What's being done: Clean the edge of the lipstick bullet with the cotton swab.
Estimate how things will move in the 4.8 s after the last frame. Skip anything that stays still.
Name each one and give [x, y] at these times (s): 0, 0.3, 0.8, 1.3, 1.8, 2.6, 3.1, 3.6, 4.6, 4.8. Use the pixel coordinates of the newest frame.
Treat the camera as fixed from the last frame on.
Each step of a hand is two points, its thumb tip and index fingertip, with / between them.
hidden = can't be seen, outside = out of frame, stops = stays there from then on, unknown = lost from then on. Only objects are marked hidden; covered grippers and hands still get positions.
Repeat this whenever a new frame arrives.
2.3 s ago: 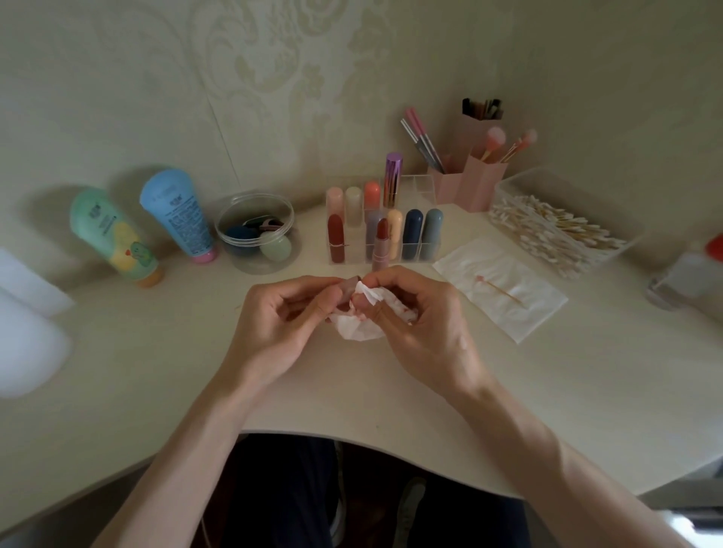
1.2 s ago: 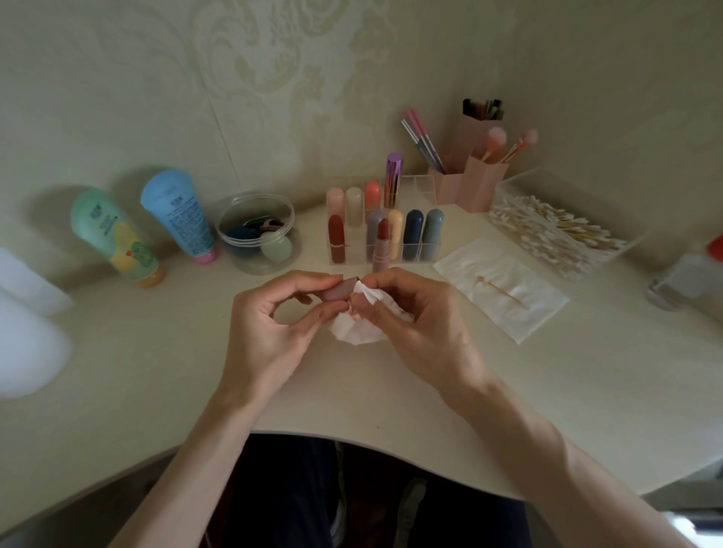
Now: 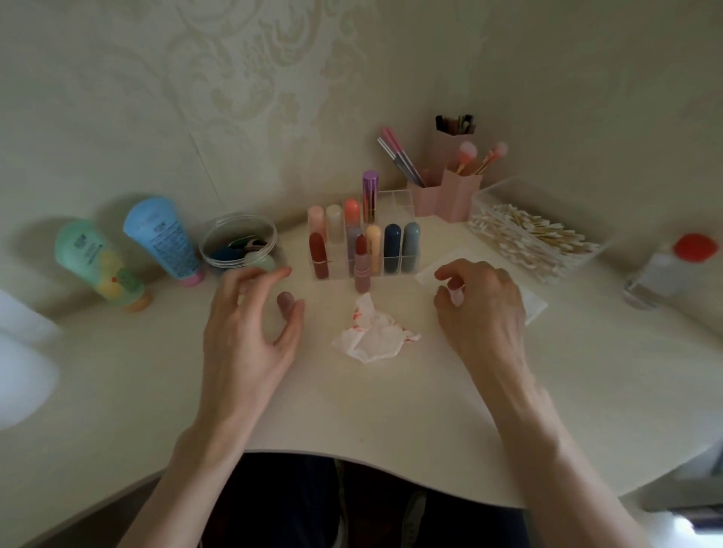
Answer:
stained cotton swab: hidden hidden [462, 281] [412, 257] [371, 290] [360, 305] stops
mauve lipstick tube: [361, 266] [361, 266] [362, 264] [346, 264] [352, 278] [350, 288] [348, 292] [343, 288] stops
left hand: [292, 300]/[286, 271] [362, 284]/[344, 270] [380, 278]/[357, 273] [368, 292]/[359, 289] [360, 315]/[369, 310] [357, 321]/[366, 317] [348, 318]/[357, 305] [354, 320]/[361, 304] [357, 319]/[361, 294] [352, 322]/[335, 301]
right hand: [450, 285]/[441, 271] [472, 292]/[480, 278] [476, 280]/[475, 280] [413, 267]/[413, 254] [379, 295]/[377, 291] [372, 307]/[365, 306] [369, 307]/[362, 314] [366, 305]/[356, 300] stops

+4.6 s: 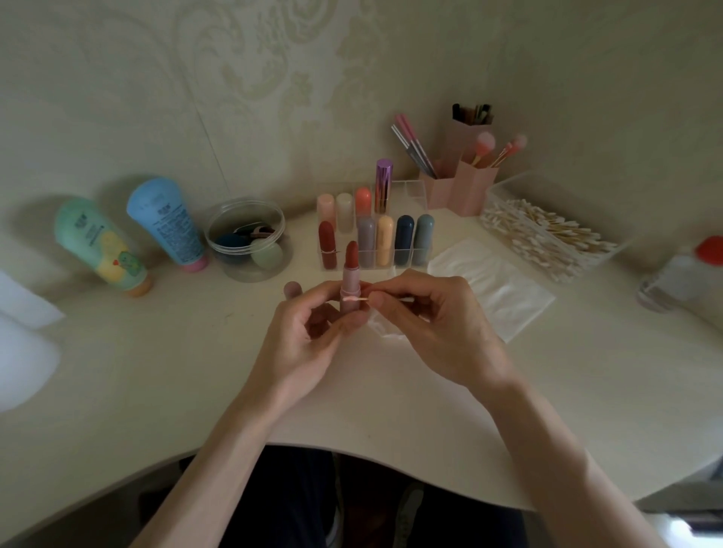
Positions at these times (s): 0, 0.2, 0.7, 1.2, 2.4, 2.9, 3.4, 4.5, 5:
stained cotton swab: [371, 298] [370, 299] [371, 297] [372, 295] [375, 289] [371, 297] [378, 293] [427, 257] [424, 257]
mauve lipstick tube: [351, 279] [351, 281] [354, 280] [357, 280] [361, 269] [353, 279] [355, 283] [360, 259] [360, 256]
left hand: [368, 312]/[372, 287] [363, 315]/[344, 293] [361, 313]/[358, 291] [369, 310]/[359, 287] [358, 307]/[361, 284] [357, 313]/[354, 288] [348, 308]/[366, 294] [371, 277]/[359, 267] [376, 272]/[351, 256]
right hand: [378, 299]/[365, 293] [379, 299]/[368, 296] [376, 298]/[367, 296] [382, 295]/[370, 292] [384, 293]/[373, 288] [379, 295]/[368, 293] [389, 290]/[381, 292] [435, 259]/[429, 257] [433, 260]/[427, 258]

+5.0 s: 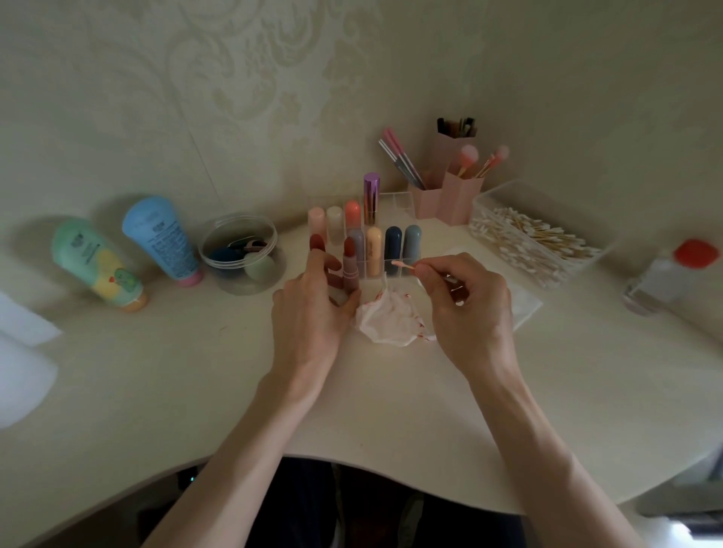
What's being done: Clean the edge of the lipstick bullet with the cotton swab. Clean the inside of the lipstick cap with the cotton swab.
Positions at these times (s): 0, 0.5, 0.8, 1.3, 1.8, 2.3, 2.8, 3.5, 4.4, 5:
mauve lipstick cap: [277, 295] [277, 295] [288, 297] [307, 302] [311, 313] [315, 317] [310, 319] [304, 317] [307, 320] [308, 322]
stained cotton swab: [411, 267] [411, 268] [406, 271] [369, 286] [350, 304] [350, 311] [342, 316] [334, 326] [347, 318] [347, 321]
left hand: [366, 282]/[342, 267] [372, 286]/[341, 265] [315, 290]/[312, 274] [315, 302]/[309, 294] [318, 324]/[316, 309] [324, 320]/[321, 315] [322, 323]/[320, 315] [318, 328]/[309, 305] [321, 332]/[314, 310] [324, 333]/[314, 312]
right hand: [420, 270]/[413, 268] [417, 269]/[410, 266] [415, 271]/[408, 271] [380, 288]/[372, 292] [372, 302]/[363, 301] [365, 309]/[361, 307] [358, 311]/[356, 314] [346, 326]/[341, 329] [352, 314]/[350, 325] [348, 317]/[350, 323]

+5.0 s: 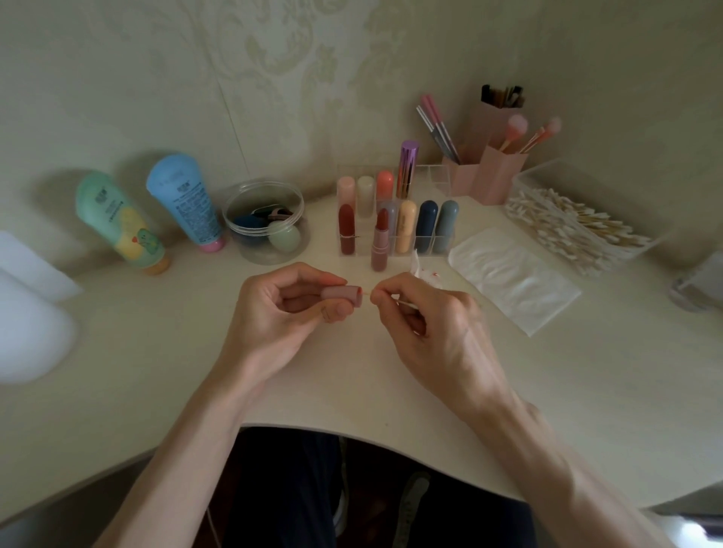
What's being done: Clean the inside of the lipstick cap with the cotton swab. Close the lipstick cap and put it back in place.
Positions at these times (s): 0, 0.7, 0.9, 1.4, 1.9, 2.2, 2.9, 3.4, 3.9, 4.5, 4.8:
mauve lipstick cap: [342, 295] [338, 291] [337, 285] [395, 287] [410, 286] [355, 280] [317, 265] [295, 272] [269, 275] [289, 267] [313, 260]
stained cotton swab: [382, 297] [373, 303] [383, 290] [472, 258] [484, 268] [488, 273] [499, 283] stops
mauve lipstick tube: [380, 242] [380, 242] [380, 242] [380, 242] [380, 242] [380, 242] [368, 238] [330, 269] [322, 273] [339, 263] [361, 257]
left hand: [353, 309]/[343, 286] [350, 306]/[340, 281] [345, 294]/[337, 276] [400, 303]/[398, 278] [414, 298]/[412, 283] [363, 291]/[359, 271] [325, 267]/[341, 255] [328, 262]/[340, 251] [326, 272]/[314, 270] [332, 265]/[319, 248] [323, 267]/[312, 223]
right hand: [379, 293]/[381, 300] [381, 303]/[374, 317] [392, 293]/[385, 304] [480, 261]/[477, 254] [503, 259]/[498, 254] [423, 266]/[429, 260] [366, 260]/[379, 258] [346, 291]/[350, 282] [331, 294]/[328, 271] [345, 281]/[359, 264] [368, 269]/[371, 247]

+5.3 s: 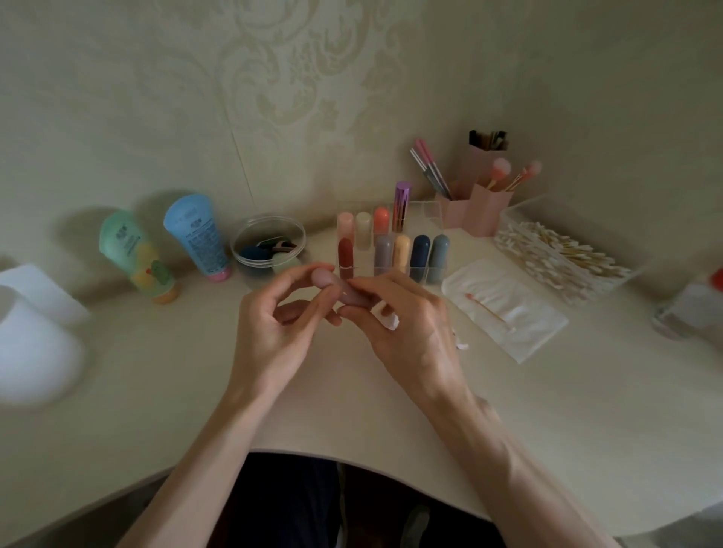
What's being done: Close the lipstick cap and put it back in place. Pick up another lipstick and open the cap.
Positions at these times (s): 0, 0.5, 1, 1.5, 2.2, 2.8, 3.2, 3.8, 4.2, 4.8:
mauve lipstick cap: [325, 279] [360, 233] [367, 245] stops
mauve lipstick tube: [355, 296] [367, 254] [366, 271] stops
dark red lipstick tube: [346, 270] [346, 270] [345, 262] [344, 253] [364, 286] [355, 284] [346, 296] [334, 296] [327, 296] [321, 298]
dark red lipstick cap: [345, 249] [345, 249] [345, 249] [335, 228] [287, 282] hidden hidden hidden hidden hidden
left hand: [337, 291]/[333, 275] [365, 244]/[357, 223] [367, 257]/[365, 232] [350, 231]/[344, 215] [287, 273]/[281, 265] [329, 299]/[326, 283] [333, 290]/[335, 282] [319, 289]/[323, 290] [312, 285]/[317, 289] [311, 283]/[321, 296]
right hand: [349, 307]/[354, 281] [407, 285]/[404, 262] [407, 293]/[402, 268] [405, 293]/[401, 274] [366, 300]/[372, 290] [355, 299]/[362, 291] [352, 306]/[352, 294] [343, 311]/[339, 301] [337, 312]/[339, 304] [339, 308]/[329, 312]

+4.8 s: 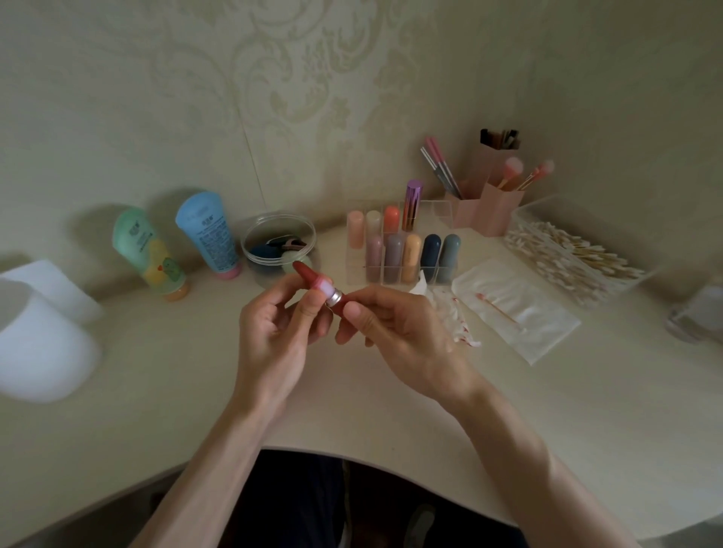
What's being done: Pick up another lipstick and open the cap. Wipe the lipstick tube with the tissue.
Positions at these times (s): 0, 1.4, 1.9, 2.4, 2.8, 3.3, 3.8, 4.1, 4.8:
crumpled stained tissue: [448, 312] [412, 298] [394, 312] [397, 335] [388, 340] [373, 339] [376, 344] [374, 338] [380, 322]
dark red lipstick tube: [332, 297] [365, 289] [357, 287] [367, 296] [366, 297] [363, 297] [364, 299] [365, 297] [376, 285]
left hand: [324, 281]/[333, 295] [358, 311]/[368, 305] [346, 303]/[357, 301] [355, 311]/[366, 317] [355, 312]/[367, 324] [363, 325]/[352, 320] [356, 323]/[361, 324] [366, 328]/[355, 324] [362, 315]/[367, 305]
right hand: [351, 307]/[340, 310] [392, 296]/[394, 295] [390, 292]/[366, 304] [393, 312]/[365, 301] [379, 305]/[366, 325] [370, 306]/[363, 320] [374, 309]/[363, 317] [369, 304]/[356, 304] [381, 293]/[366, 291]

